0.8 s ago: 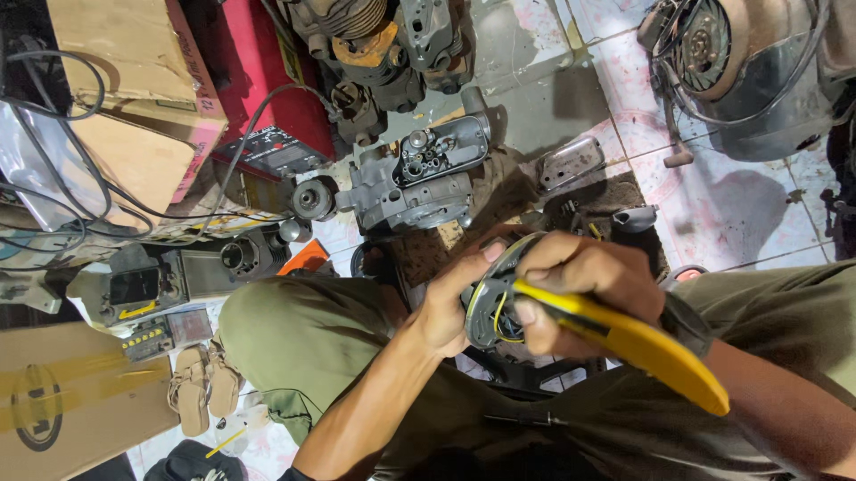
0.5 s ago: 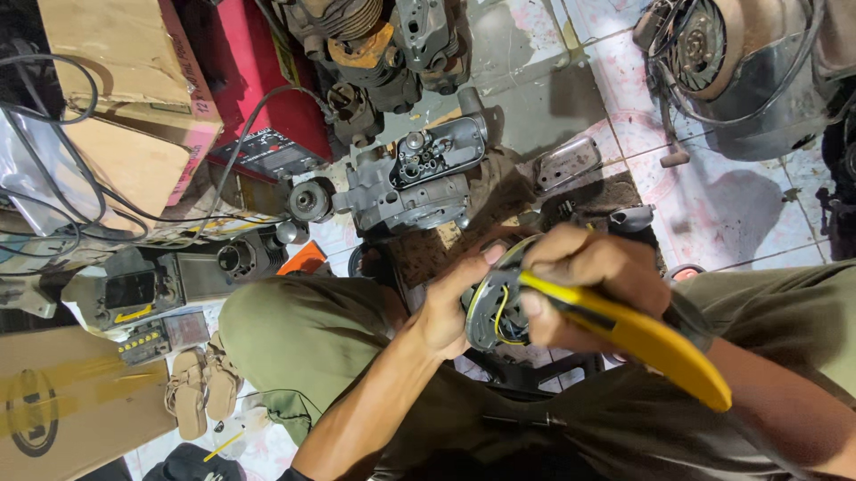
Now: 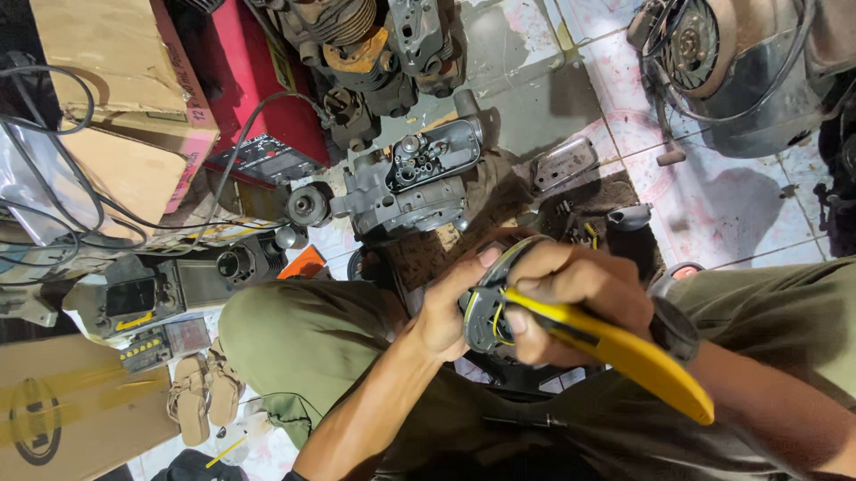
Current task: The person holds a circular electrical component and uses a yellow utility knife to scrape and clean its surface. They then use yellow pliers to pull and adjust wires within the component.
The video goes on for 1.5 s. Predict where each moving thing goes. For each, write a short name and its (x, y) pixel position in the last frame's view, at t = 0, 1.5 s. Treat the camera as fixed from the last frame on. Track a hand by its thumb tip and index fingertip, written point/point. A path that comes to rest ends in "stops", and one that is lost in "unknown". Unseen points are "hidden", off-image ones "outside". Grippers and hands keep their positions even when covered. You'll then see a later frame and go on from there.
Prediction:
yellow utility knife: (613, 347) (636, 323)
left hand: (512, 255)/(533, 243) (484, 271)/(529, 224)
right hand: (505, 320)/(527, 302) (526, 301)/(546, 279)

